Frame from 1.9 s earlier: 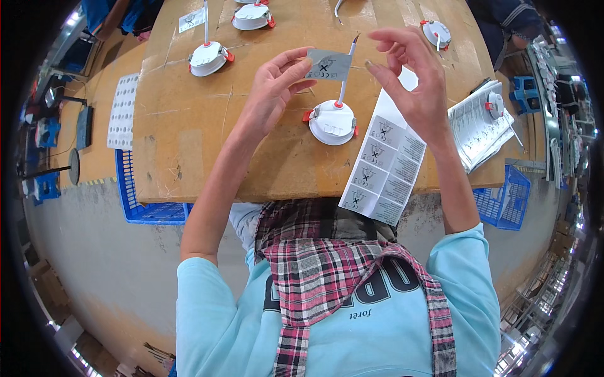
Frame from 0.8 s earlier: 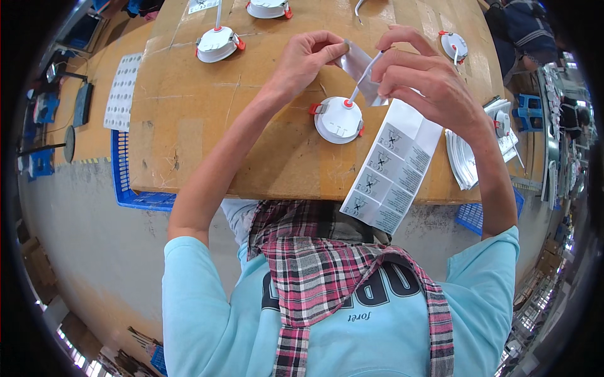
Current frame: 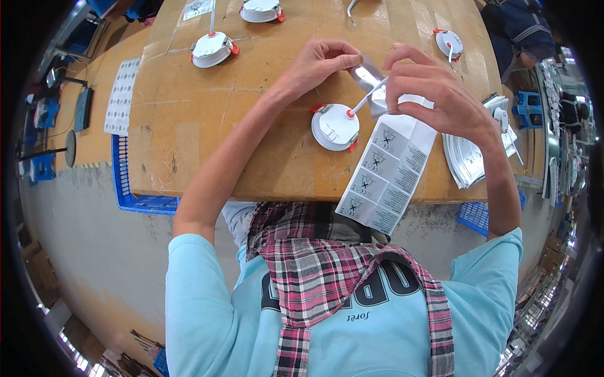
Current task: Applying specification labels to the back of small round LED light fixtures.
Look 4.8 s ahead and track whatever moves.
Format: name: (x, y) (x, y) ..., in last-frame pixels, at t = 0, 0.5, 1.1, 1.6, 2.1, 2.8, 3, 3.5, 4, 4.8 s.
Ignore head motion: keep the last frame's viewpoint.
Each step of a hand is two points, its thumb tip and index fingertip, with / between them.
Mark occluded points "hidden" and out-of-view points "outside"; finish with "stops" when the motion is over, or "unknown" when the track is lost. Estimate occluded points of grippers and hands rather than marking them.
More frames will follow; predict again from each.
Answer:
round white LED fixture with red clips and cable: (335, 126) (333, 120) (337, 121) (353, 110) (353, 121) (347, 119) (346, 119) (345, 116) (334, 119) (334, 115)
silver specification label: (374, 84) (366, 75) (362, 70) (363, 63) (363, 69) (366, 73) (360, 69) (346, 61) (340, 65) (346, 62)
left hand: (360, 60)/(362, 63) (333, 47)/(364, 65) (354, 73)/(362, 75) (347, 63)/(355, 64) (349, 66)/(354, 65) (348, 67)/(357, 70) (347, 67)/(355, 69) (342, 62)/(352, 52) (321, 59)/(347, 49) (334, 51)/(342, 54)
right hand: (396, 106)/(397, 104) (395, 107)/(398, 103) (412, 104)/(384, 86) (368, 115)/(389, 101) (376, 96)/(383, 95) (401, 97)/(402, 77) (403, 66)/(388, 43) (365, 79)/(359, 59) (361, 66)/(359, 62) (360, 78)/(364, 66)

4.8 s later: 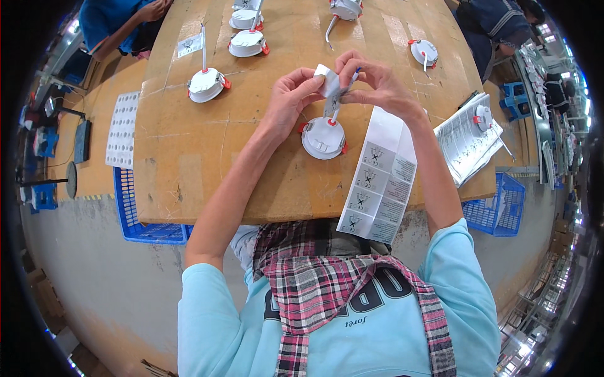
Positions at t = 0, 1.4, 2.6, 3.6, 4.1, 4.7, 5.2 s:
left hand: (318, 78)/(325, 79) (313, 78)/(320, 71) (339, 98)/(326, 81) (325, 85)/(319, 80) (315, 73)/(317, 75) stops
right hand: (342, 100)/(345, 89) (336, 77)/(340, 79) (340, 76)/(345, 79) (350, 71)/(347, 73) stops

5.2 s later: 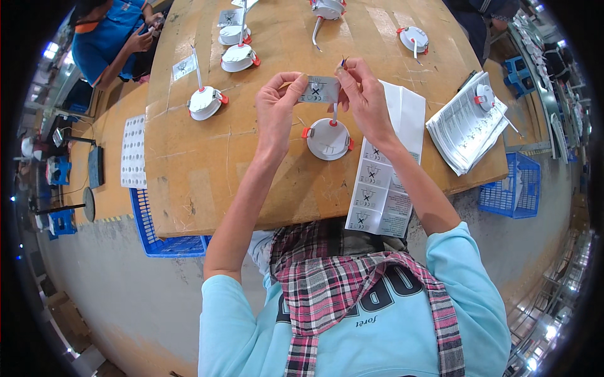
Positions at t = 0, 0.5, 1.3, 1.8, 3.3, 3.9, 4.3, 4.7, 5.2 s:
round white LED fixture with red clips and cable: (328, 139) (330, 136) (330, 136) (332, 140) (318, 138) (305, 141) (313, 145) (313, 154) (316, 158)
silver specification label: (321, 90) (321, 88) (327, 91) (327, 91) (317, 86) (310, 92) (305, 98) (307, 105) (305, 111)
left hand: (303, 77)/(308, 79) (308, 76)/(311, 78) (312, 84)/(312, 80) (307, 80)/(310, 79) (326, 119)/(320, 111) (318, 100)/(314, 95) (309, 104)/(311, 100) (293, 102)/(294, 100) (292, 110)/(293, 110)
right hand: (341, 71)/(339, 73) (332, 78)/(330, 80) (335, 84)/(338, 89) (336, 83)/(336, 89) (336, 84)/(334, 90) (328, 90)/(330, 96) (319, 97)/(318, 96) (319, 113)/(313, 103) (320, 121)/(312, 114)

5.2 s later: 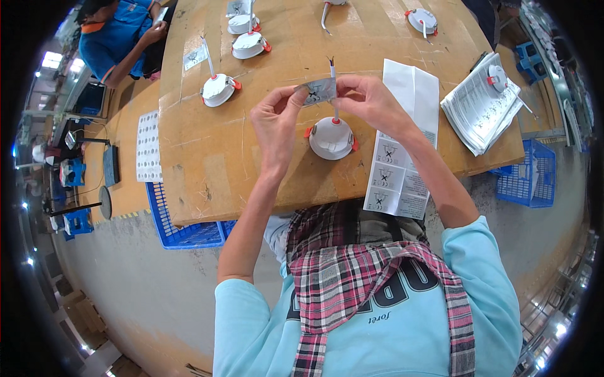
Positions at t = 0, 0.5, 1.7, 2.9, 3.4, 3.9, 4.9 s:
round white LED fixture with red clips and cable: (331, 139) (340, 137) (326, 162) (332, 172) (332, 174) (335, 176) (330, 127)
silver specification label: (318, 91) (323, 90) (317, 90) (338, 108) (345, 110) (347, 110) (313, 77)
left hand: (304, 91)/(305, 91) (309, 91)/(310, 92) (300, 129)/(316, 153) (312, 141)/(324, 166) (317, 144)/(327, 171) (322, 149)/(335, 172) (322, 82)/(322, 83)
right hand: (333, 101)/(325, 95) (335, 91)/(331, 90) (321, 86)/(306, 88) (333, 92)/(324, 88) (349, 104)/(333, 95) (352, 112)/(332, 100) (327, 65)/(329, 72)

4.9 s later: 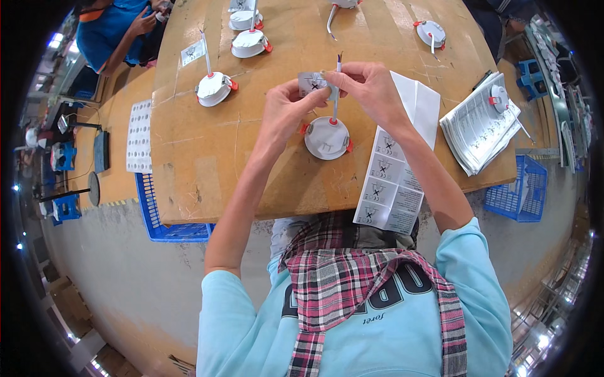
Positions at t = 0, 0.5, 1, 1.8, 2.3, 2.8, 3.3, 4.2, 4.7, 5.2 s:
round white LED fixture with red clips and cable: (327, 138) (334, 148) (335, 145) (341, 151) (341, 156) (338, 151) (310, 71) (301, 15) stops
silver specification label: (315, 85) (321, 92) (321, 91) (323, 97) (324, 99) (328, 96) (294, 25) outside stops
round white LED fixture with red clips and cable: (345, 3) (345, 3) (345, 3) (345, 3) (345, 3) (345, 3) (345, 3) outside (351, 8) (343, 125)
left hand: (325, 91)/(324, 91) (325, 102)/(329, 101) (330, 100)/(333, 101) (333, 107)/(337, 108) (331, 107)/(338, 107) (328, 109)/(335, 108) (291, 42)/(286, 37) (345, 12)/(355, 3) outside (340, 102)/(345, 103)
right hand: (332, 74)/(332, 81) (331, 80)/(331, 86) (331, 82)/(334, 87) (335, 87)/(337, 95) (338, 90)/(336, 96) (343, 85)/(340, 91) (364, 73)/(360, 66) (413, 91)/(404, 88) (408, 96)/(399, 89) (358, 90)/(342, 92)

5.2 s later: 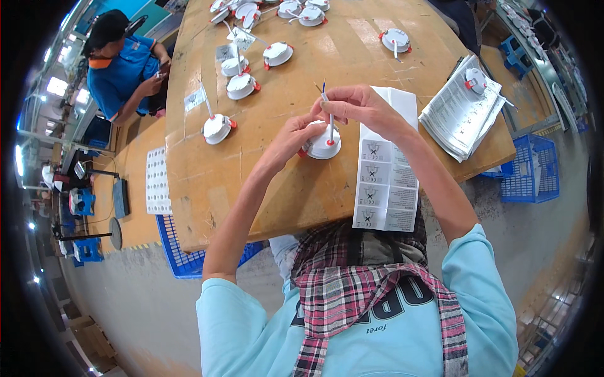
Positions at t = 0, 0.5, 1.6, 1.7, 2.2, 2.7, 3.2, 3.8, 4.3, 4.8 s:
round white LED fixture with red clips and cable: (322, 140) (311, 157) (309, 160) (309, 161) (309, 161) (303, 160) stops
white backing sheet of silver labels: (388, 156) (388, 156) (388, 156) (388, 156) (388, 156) (388, 156) (388, 156) (384, 155) (379, 151) (380, 146)
left hand: (322, 124)/(329, 124) (315, 152)/(315, 135) (323, 163)/(296, 148) (323, 164)/(296, 149) (324, 163)/(294, 147) (322, 164)/(286, 143) (363, 151)/(347, 133) (359, 135)/(362, 135) (360, 130)/(360, 127) (363, 129)/(361, 119)
right hand: (326, 108)/(316, 113) (315, 104)/(307, 110) (306, 88)/(299, 94) (307, 87)/(300, 92) (304, 83)/(295, 89) (369, 89)/(359, 89) (394, 140)/(391, 133) (382, 152)/(383, 142) (378, 144)/(382, 137) (380, 140)/(385, 133)

